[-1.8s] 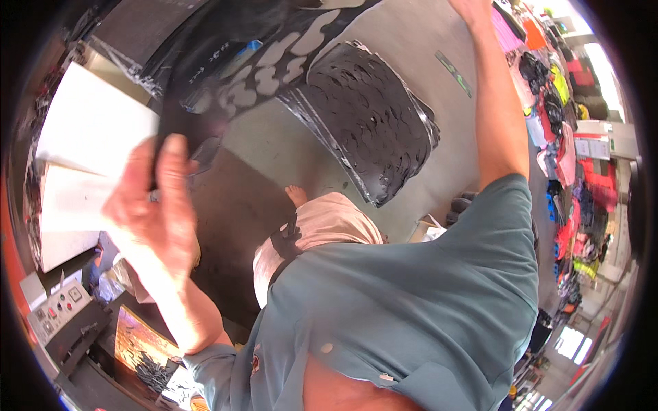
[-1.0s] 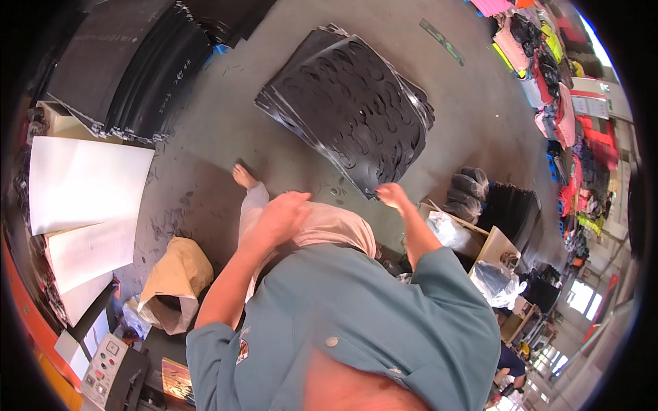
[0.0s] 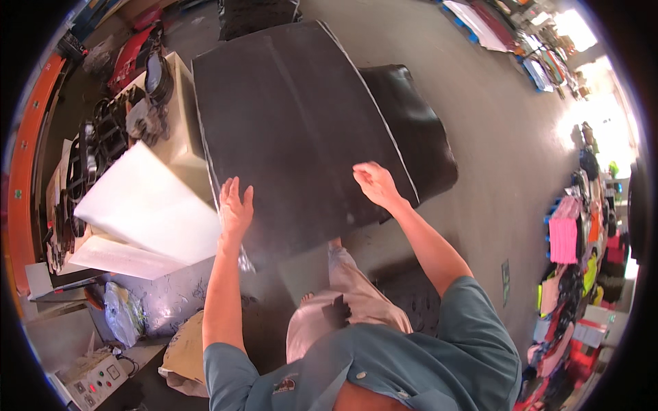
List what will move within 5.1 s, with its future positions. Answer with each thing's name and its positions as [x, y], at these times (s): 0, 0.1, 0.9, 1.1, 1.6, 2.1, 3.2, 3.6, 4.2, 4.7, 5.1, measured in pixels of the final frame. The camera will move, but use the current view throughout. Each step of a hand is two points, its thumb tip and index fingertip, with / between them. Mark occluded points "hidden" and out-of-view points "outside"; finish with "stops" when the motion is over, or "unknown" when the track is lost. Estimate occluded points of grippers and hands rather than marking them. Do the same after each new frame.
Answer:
large black rubber sheet: [293, 139] [293, 139] [271, 109] [270, 111] [285, 126] [296, 187] outside outside outside outside outside
left hand: [249, 190]/[236, 178] [246, 173]/[231, 161] [261, 162]/[236, 146] [262, 161]/[237, 145] [263, 158]/[238, 143] [286, 202]/[271, 193] [260, 409]/[264, 403] outside outside outside outside
right hand: [356, 174]/[355, 169] [343, 147]/[343, 142] [268, 41]/[280, 32] [270, 41]/[282, 33] [271, 78]/[286, 81] [341, 266]/[358, 261] unknown

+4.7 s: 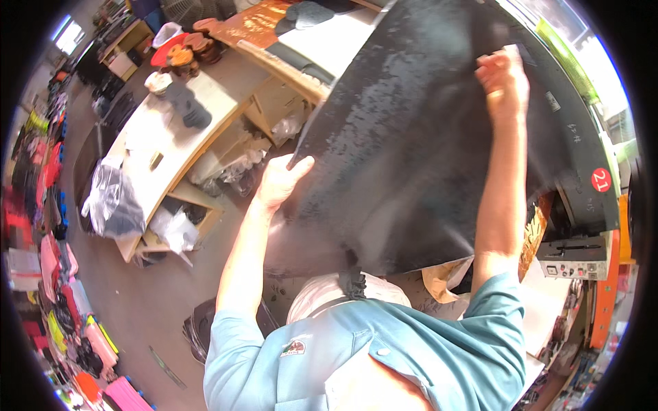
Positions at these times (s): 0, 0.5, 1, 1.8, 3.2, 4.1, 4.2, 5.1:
large black rubber sheet: [411, 149] [404, 143] [399, 130] [426, 122] [442, 127] [441, 117] stops
orange sole-shaped cutting die: hidden hidden hidden [505, 153] [504, 145] [494, 134] [493, 133] [415, 43]
left hand: [311, 162]/[313, 163] [278, 128]/[283, 136] [285, 81]/[291, 87] [402, 90]/[411, 74] [407, 87]/[414, 71] [397, 81]/[406, 68] [379, 74]/[385, 59] [365, 77]/[378, 59]
right hand: [506, 50]/[494, 53] [464, 230]/[468, 234] [446, 230]/[454, 234] [474, 179]/[502, 167] [463, 171]/[486, 160] [457, 164]/[479, 148] [457, 170]/[480, 151] [385, 82]/[407, 69]

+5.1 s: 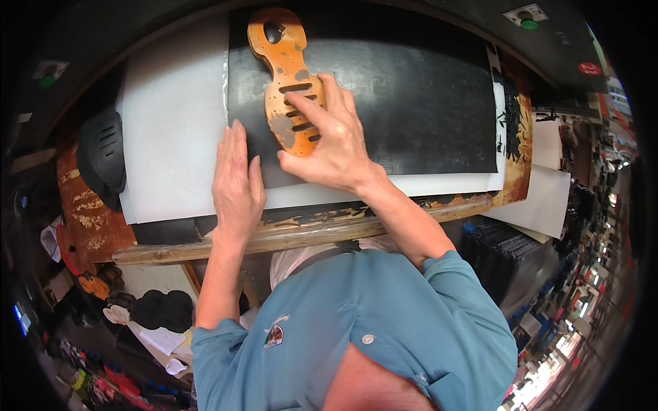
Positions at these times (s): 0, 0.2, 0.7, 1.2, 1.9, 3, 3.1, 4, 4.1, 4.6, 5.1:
orange sole-shaped cutting die: [287, 82] [267, 76] [255, 79] [285, 138] [285, 138] [285, 138] [281, 106] [352, 64] [352, 65] [373, 69] [365, 74]
black slotted sole piece: hidden hidden hidden hidden hidden hidden hidden [310, 55] [310, 58] [221, 121] [150, 95]
sliding press table with white cutting board: [298, 134] [298, 134] [298, 134] [316, 137] [323, 129] [268, 117] stops
left hand: [253, 158]/[240, 124] [247, 157]/[234, 121] [242, 160]/[231, 126] [299, 210]/[302, 213] [300, 195]/[289, 206] [304, 200]/[302, 197] [251, 166]/[247, 147] [354, 128]/[337, 107] [351, 121]/[338, 111] [206, 165]/[211, 159] [124, 115]/[119, 110]
right hand: [289, 152]/[292, 96] [264, 140]/[270, 91] [252, 143]/[265, 93] [428, 107]/[425, 106] [431, 177]/[431, 182] [328, 155]/[342, 111] [277, 148]/[294, 85] [350, 103]/[338, 57] [349, 102]/[337, 56] [382, 96]/[355, 53] [363, 141]/[369, 92]

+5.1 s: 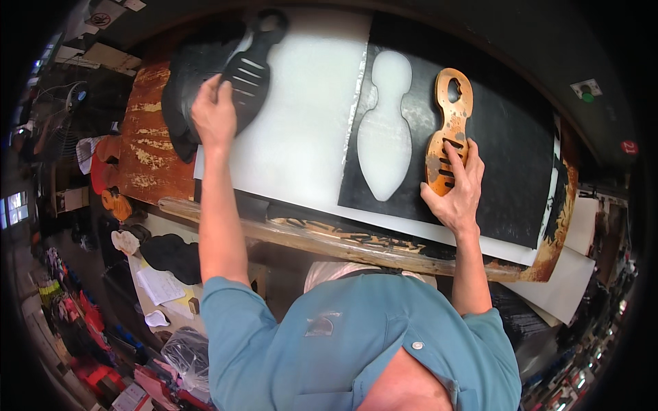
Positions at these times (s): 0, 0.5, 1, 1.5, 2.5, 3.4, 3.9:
orange sole-shaped cutting die: [449, 132] [450, 131] [449, 127] [448, 126] [436, 128] stops
black slotted sole piece: [250, 74] [218, 83] [219, 83] [220, 91] hidden hidden hidden
stack of black sole pieces: [190, 92] [207, 90] [206, 90] [205, 84] [288, 127] [272, 131] [242, 128]
left hand: [226, 84]/[221, 77] [177, 81]/[171, 98] [202, 69]/[189, 73] [202, 84]/[192, 72] [237, 158]/[234, 107] [229, 162]/[224, 108] [226, 161]/[209, 104]
right hand: [429, 185]/[446, 145] [430, 187]/[449, 147] [427, 183]/[446, 143] [427, 178]/[447, 139] [354, 130]/[359, 116] [282, 165]/[276, 85] [266, 137]/[267, 120]

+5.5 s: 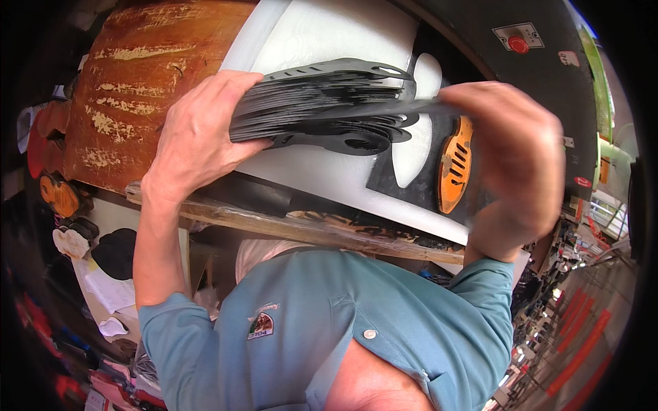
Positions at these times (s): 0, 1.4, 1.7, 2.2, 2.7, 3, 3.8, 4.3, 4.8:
stack of black sole pieces: [319, 105] [318, 113] [313, 147] [311, 124] [304, 118] [294, 116] [331, 110] [296, 106] [281, 116]
left hand: [251, 137]/[261, 73] [251, 152]/[253, 76] [250, 168]/[252, 100] [279, 154]/[286, 74] [276, 161]/[272, 68] [267, 143]/[256, 67] [262, 144]/[274, 70] [260, 154]/[250, 69] [269, 149]/[253, 58]
right hand: [457, 116]/[441, 90] [356, 167]/[391, 73] [352, 186]/[371, 97] [353, 171]/[360, 83] [347, 152]/[344, 68] [345, 144]/[341, 89] [363, 164]/[392, 93] [343, 150]/[347, 61] [324, 150]/[313, 86]

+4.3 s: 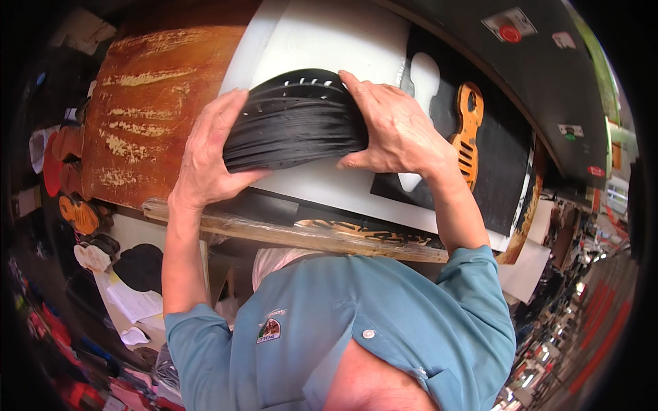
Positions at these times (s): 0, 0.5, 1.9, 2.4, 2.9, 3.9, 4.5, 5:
stack of black sole pieces: [296, 121] [283, 132] [280, 121] [295, 126] [337, 136] [332, 128] [315, 135] [306, 135]
left hand: [268, 169]/[247, 91] [275, 164]/[249, 80] [268, 165]/[245, 72] [293, 159]/[267, 92] [304, 162]/[304, 87] [321, 157]/[332, 78] [332, 161]/[330, 95] [298, 173]/[256, 111]
right hand: [347, 160]/[341, 72] [329, 161]/[311, 100] [325, 164]/[308, 67] [326, 158]/[312, 90] [385, 173]/[408, 116] [326, 164]/[354, 75] [341, 155]/[345, 103] [343, 148]/[343, 93]

